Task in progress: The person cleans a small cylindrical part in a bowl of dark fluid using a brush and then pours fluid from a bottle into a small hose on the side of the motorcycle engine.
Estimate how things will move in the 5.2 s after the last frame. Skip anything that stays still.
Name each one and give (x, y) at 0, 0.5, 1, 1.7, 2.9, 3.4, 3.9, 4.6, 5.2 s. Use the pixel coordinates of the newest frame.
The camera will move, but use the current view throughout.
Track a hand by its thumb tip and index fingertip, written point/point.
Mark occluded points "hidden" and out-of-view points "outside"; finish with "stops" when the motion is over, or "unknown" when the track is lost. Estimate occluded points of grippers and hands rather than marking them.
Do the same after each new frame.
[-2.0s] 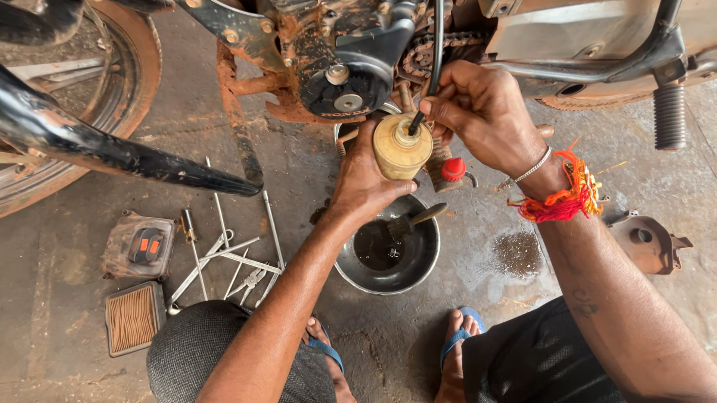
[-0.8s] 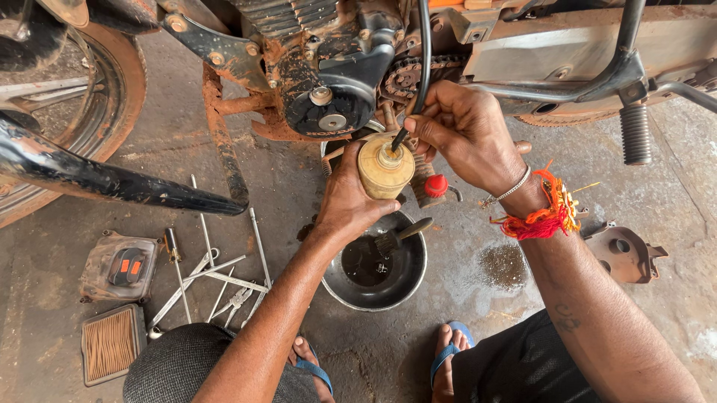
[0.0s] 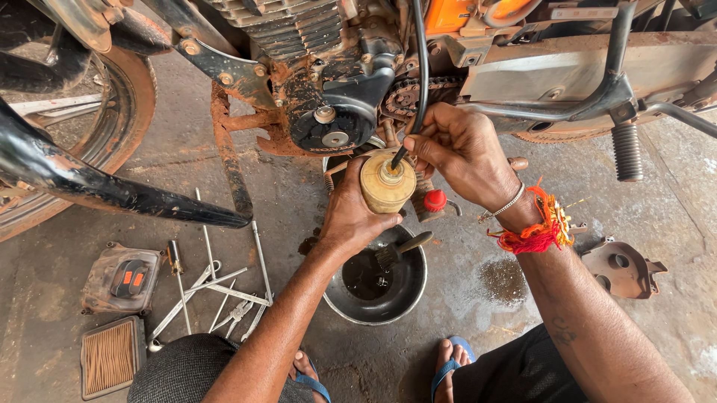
black rubber hose: (423, 76) (421, 74) (419, 74) (410, 67) (398, 43) (396, 46) (393, 55) stops
right hand: (408, 142)/(416, 142) (406, 142)/(415, 144) (406, 143)/(415, 143) (403, 147)/(410, 144) (404, 150)/(406, 138) (403, 154)/(405, 146) (432, 131)/(429, 125) (456, 114)/(453, 109) (448, 122)/(445, 117)

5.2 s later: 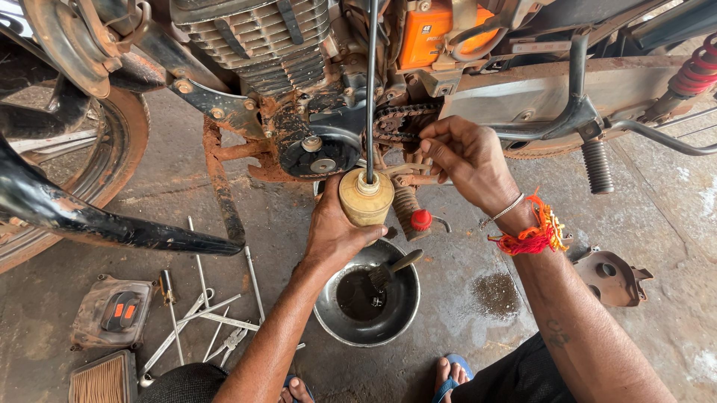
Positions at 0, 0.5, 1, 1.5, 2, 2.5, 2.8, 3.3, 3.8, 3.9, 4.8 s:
black rubber hose: (371, 84) (371, 84) (370, 89) (387, 97) (397, 97) (400, 95) (402, 95) (406, 97) (403, 96) stops
right hand: (426, 143)/(424, 138) (406, 158)/(405, 152) (368, 168)/(379, 167) (389, 176)/(396, 175) (390, 173)/(390, 170) stops

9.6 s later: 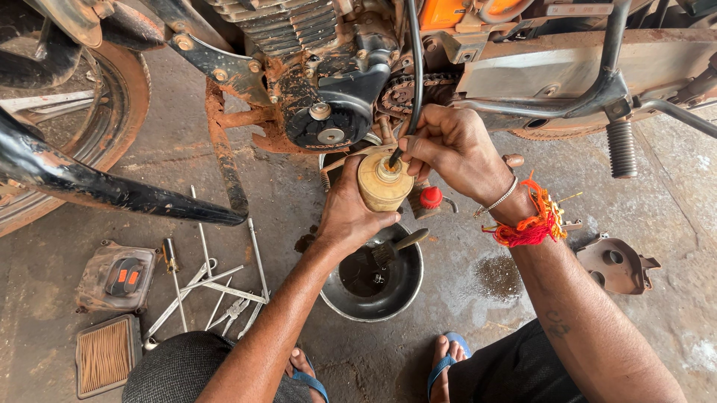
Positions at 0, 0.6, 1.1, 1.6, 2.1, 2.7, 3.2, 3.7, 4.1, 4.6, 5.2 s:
black rubber hose: (419, 69) (420, 69) (420, 70) (419, 69) (418, 70) (418, 70) (416, 77) (418, 90) (417, 83) (420, 80) (418, 73)

